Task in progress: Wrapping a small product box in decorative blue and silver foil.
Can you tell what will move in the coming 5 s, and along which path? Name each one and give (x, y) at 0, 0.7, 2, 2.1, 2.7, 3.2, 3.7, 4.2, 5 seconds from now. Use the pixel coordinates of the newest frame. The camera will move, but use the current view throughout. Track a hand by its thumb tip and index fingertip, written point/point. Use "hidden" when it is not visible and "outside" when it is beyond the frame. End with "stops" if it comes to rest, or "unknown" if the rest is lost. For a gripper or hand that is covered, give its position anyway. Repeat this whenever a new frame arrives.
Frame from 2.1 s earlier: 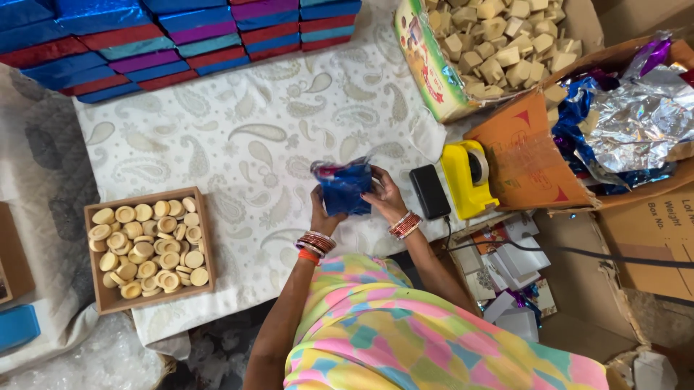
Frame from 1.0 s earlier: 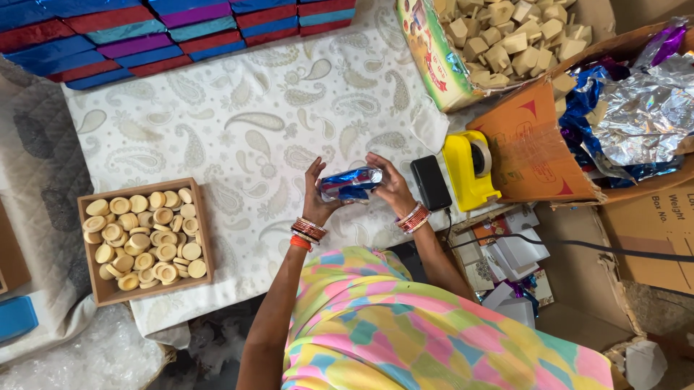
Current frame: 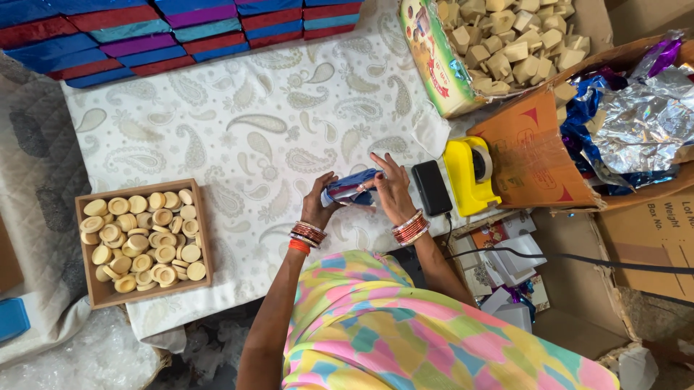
left hand: (345, 204)/(331, 172) (348, 200)/(330, 176) (347, 198)/(332, 174) (345, 199)/(322, 172) (351, 204)/(351, 181) (353, 204)/(355, 183) (349, 203)/(352, 187) (351, 201)/(353, 183) (348, 198)/(360, 179)
right hand: (378, 178)/(361, 189) (429, 157)/(405, 164) (369, 195)/(369, 175) (369, 192)/(371, 165) (366, 196)/(380, 162) (366, 198)/(384, 172) (367, 197)/(379, 168) (364, 204)/(359, 184) (383, 187)/(376, 161)

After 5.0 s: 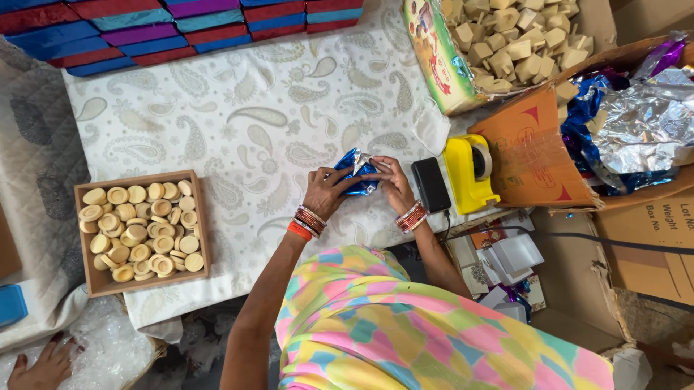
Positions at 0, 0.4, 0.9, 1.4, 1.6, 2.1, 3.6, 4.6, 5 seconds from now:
right hand: (382, 185)/(376, 159) (367, 166)/(371, 132) (360, 172)/(347, 163) (365, 181)/(353, 173) (378, 182)/(360, 168) (362, 178)/(352, 160) (360, 164)/(361, 161) (345, 163)/(347, 159) (357, 163)/(351, 155)

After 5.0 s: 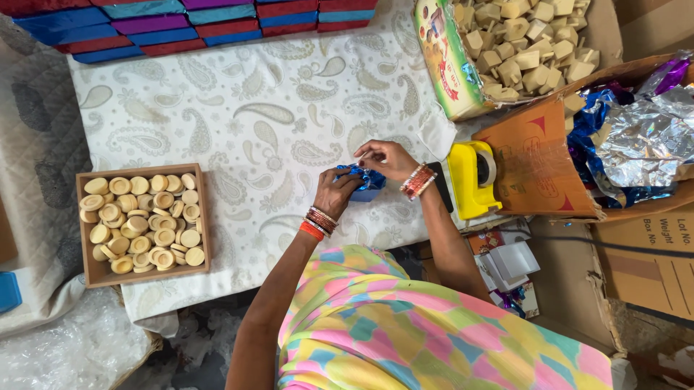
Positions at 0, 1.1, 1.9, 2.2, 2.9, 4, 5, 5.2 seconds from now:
left hand: (351, 190)/(360, 181) (353, 186)/(360, 179) (353, 185)/(362, 179) (346, 183)/(356, 169) (348, 184)/(352, 174) (349, 184)/(356, 171) stops
right hand: (363, 165)/(358, 157) (374, 179)/(358, 174) (367, 177)/(360, 162) (366, 173)/(362, 165) (363, 175)/(361, 168) (371, 178)/(365, 175) stops

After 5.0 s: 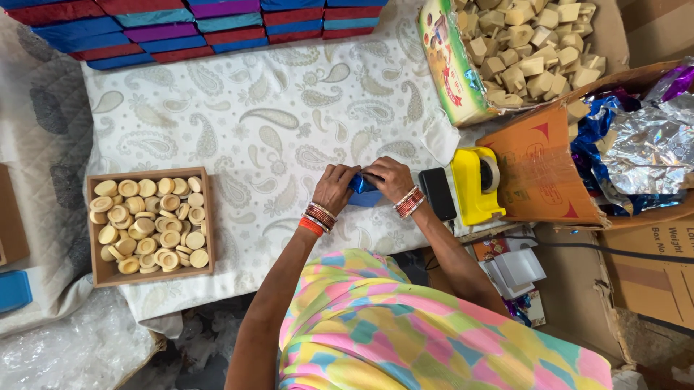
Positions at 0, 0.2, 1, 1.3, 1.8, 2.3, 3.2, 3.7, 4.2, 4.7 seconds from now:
small box wrapped in blue foil: (363, 187) (364, 187) (364, 188) (364, 189) (367, 191) (365, 192) (364, 201) (362, 208) (365, 222) (365, 230)
left hand: (349, 188)/(359, 166) (350, 187)/(357, 170) (351, 188)/(359, 173) (353, 190)/(358, 174) (364, 187)/(358, 174) (364, 200)/(355, 184) (363, 218)/(353, 198) (363, 209)/(357, 190) (354, 217)/(356, 215) (353, 226)/(361, 227)
right hand: (365, 176)/(365, 171) (369, 178)/(368, 174) (365, 179)/(370, 177) (367, 175)/(369, 173) (376, 167)/(377, 165) (371, 161)/(371, 157) (363, 175)/(366, 172) (373, 185)/(376, 183) (372, 204)/(377, 203) (372, 225)/(375, 224)

